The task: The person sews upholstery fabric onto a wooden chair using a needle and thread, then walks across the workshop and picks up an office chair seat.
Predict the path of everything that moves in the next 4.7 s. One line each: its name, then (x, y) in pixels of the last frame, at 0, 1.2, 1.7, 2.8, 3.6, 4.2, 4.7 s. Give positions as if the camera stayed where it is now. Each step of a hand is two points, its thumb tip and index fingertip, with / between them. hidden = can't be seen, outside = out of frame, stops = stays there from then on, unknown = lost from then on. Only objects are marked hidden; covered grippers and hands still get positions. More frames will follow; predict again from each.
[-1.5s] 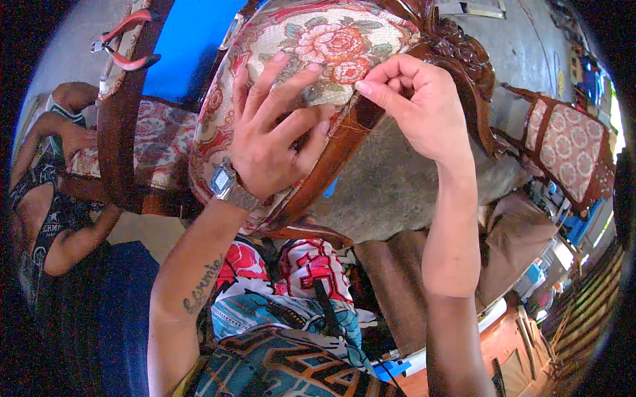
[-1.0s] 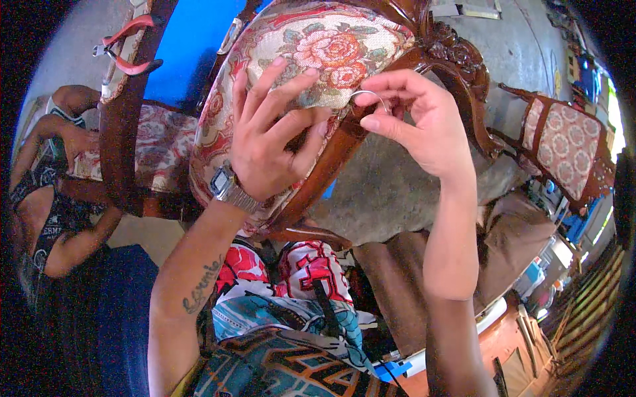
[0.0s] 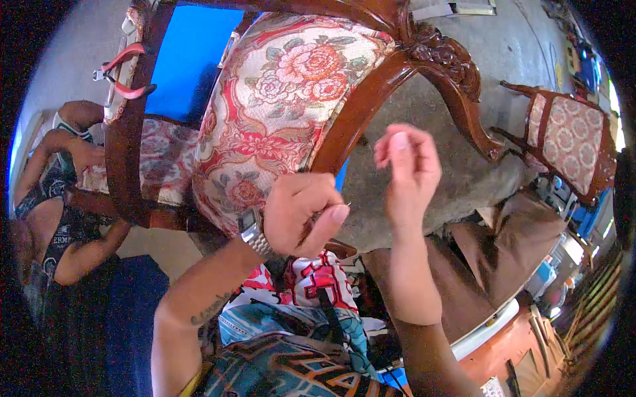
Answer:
curved needle with thread: (343, 205) (304, 239) (322, 224) (306, 143) stops
left hand: (342, 212)/(333, 218) (300, 237)/(308, 242) (311, 229)/(325, 229) (274, 153)/(293, 134) (269, 151)/(288, 136) (274, 153)/(287, 139) (277, 152)/(292, 138)
right hand: (391, 136)/(387, 127) (320, 213)/(321, 196) (303, 247)/(310, 234) (312, 162)/(311, 153) (307, 158)/(307, 153) (300, 163)/(304, 160) (307, 156)/(312, 158)

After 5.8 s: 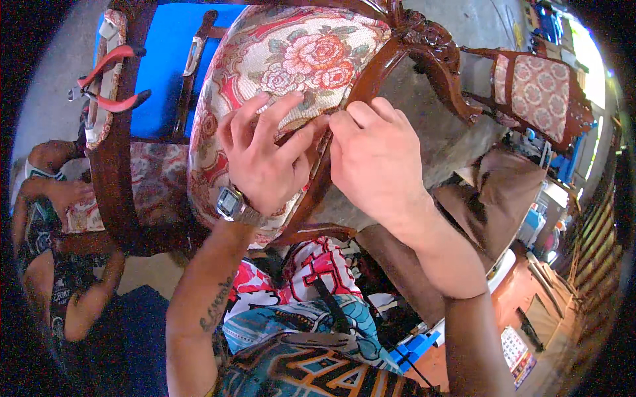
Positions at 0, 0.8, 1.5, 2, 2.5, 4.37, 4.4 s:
left hand: (300, 139)/(315, 126) (326, 85)/(355, 58) (367, 4)/outside (358, 4)/outside stops
right hand: (341, 143)/(341, 126) (387, 120)/(358, 126) (351, 120)/(340, 115) (335, 119)/(332, 121) (340, 113)/(328, 115) stops

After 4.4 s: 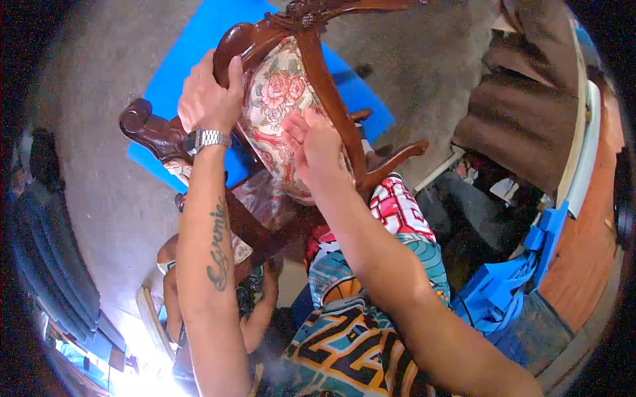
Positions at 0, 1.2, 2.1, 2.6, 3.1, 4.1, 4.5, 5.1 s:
left hand: (238, 58)/(212, 51) (236, 60)/(212, 53) (245, 84)/(231, 64) (297, 132)/(299, 118) (302, 136)/(306, 118) (310, 125)/(309, 117) (305, 122)/(303, 111) (309, 119)/(303, 115)
right hand: (310, 109)/(305, 114) (309, 113)/(313, 118) outside outside outside outside outside outside

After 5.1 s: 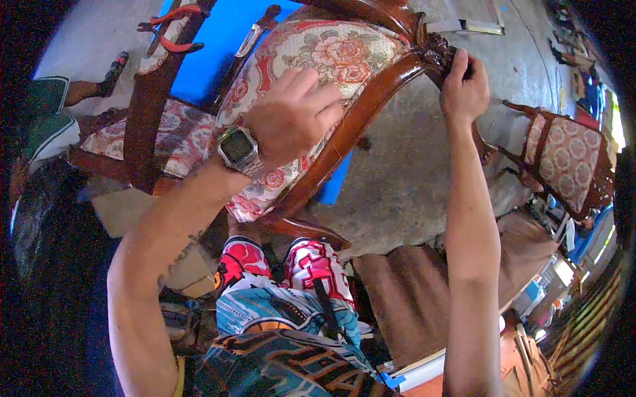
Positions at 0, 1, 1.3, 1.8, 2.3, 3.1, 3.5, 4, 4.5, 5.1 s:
curved needle with thread: hidden hidden hidden hidden hidden hidden hidden (355, 94) (364, 92) (370, 95)
left hand: (327, 121)/(328, 112) (321, 115)/(334, 105) (315, 117)/(332, 107) (315, 121)/(330, 109) (307, 113)/(323, 104) (319, 112)/(323, 102) (322, 114)/(328, 108) (314, 155)/(277, 93) (315, 160)/(282, 103) (317, 161)/(285, 109)
right hand: (459, 51)/(462, 56) (455, 50)/(459, 56) (456, 51)/(460, 56) (456, 50)/(459, 54) (454, 50)/(458, 54) (453, 49)/(457, 53) (455, 50)/(459, 53) (354, 102)/(364, 88) (363, 95)/(372, 91) (371, 97)/(379, 95)

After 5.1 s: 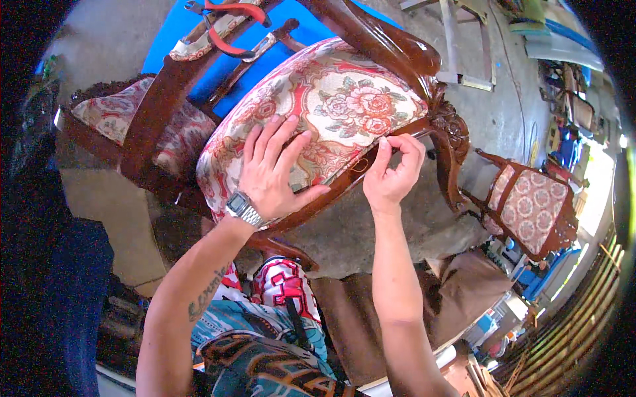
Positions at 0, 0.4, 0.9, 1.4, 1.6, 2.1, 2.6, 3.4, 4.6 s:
curved needle with thread: (382, 138) (379, 139) (424, 125) (438, 101) (415, 77) (449, 73) (465, 91) (472, 144) (461, 125)
left hand: (320, 188)/(306, 134) (320, 188)/(308, 135) (323, 188)/(309, 137) (317, 186)/(313, 140) (317, 186)/(328, 154) (374, 137)/(373, 128) (402, 125)/(394, 117) (384, 156)/(385, 148) (425, 126)/(415, 123)
right hand: (381, 140)/(389, 140) (379, 141)/(388, 137) (426, 131)/(432, 130) (438, 103)/(424, 118) (410, 80)/(405, 101) (448, 75)/(439, 107) (467, 94)/(454, 117) (482, 152)/(466, 168) (471, 134)/(452, 148)

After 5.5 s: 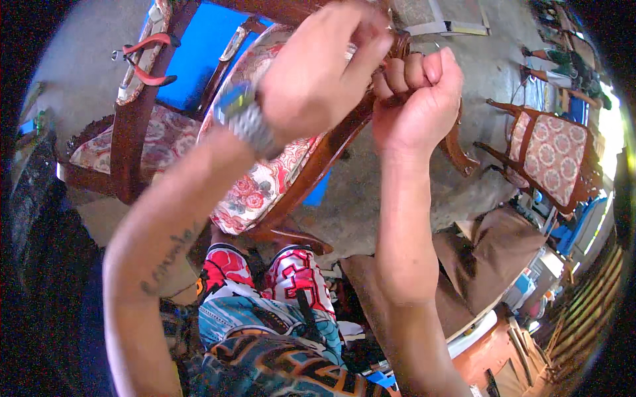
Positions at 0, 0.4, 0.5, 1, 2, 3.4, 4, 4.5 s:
curved needle with thread: (438, 47) (432, 30) (433, 30) (441, 32) (462, 21) (345, 95) (343, 94) (329, 98)
left hand: (384, 47)/(376, 43) (363, 88)/(351, 93) (367, 85)/(354, 92) (375, 90)/(364, 91) (391, 45)/(384, 45) (306, 98)/(311, 55) (304, 95)/(303, 44) (308, 97)/(309, 54)
right hand: (448, 50)/(432, 79) (441, 33)/(426, 65) (440, 32)/(426, 69) (450, 29)/(441, 58) (475, 28)/(450, 40) (349, 99)/(355, 102) (346, 97)/(353, 100) (334, 100)/(343, 104)

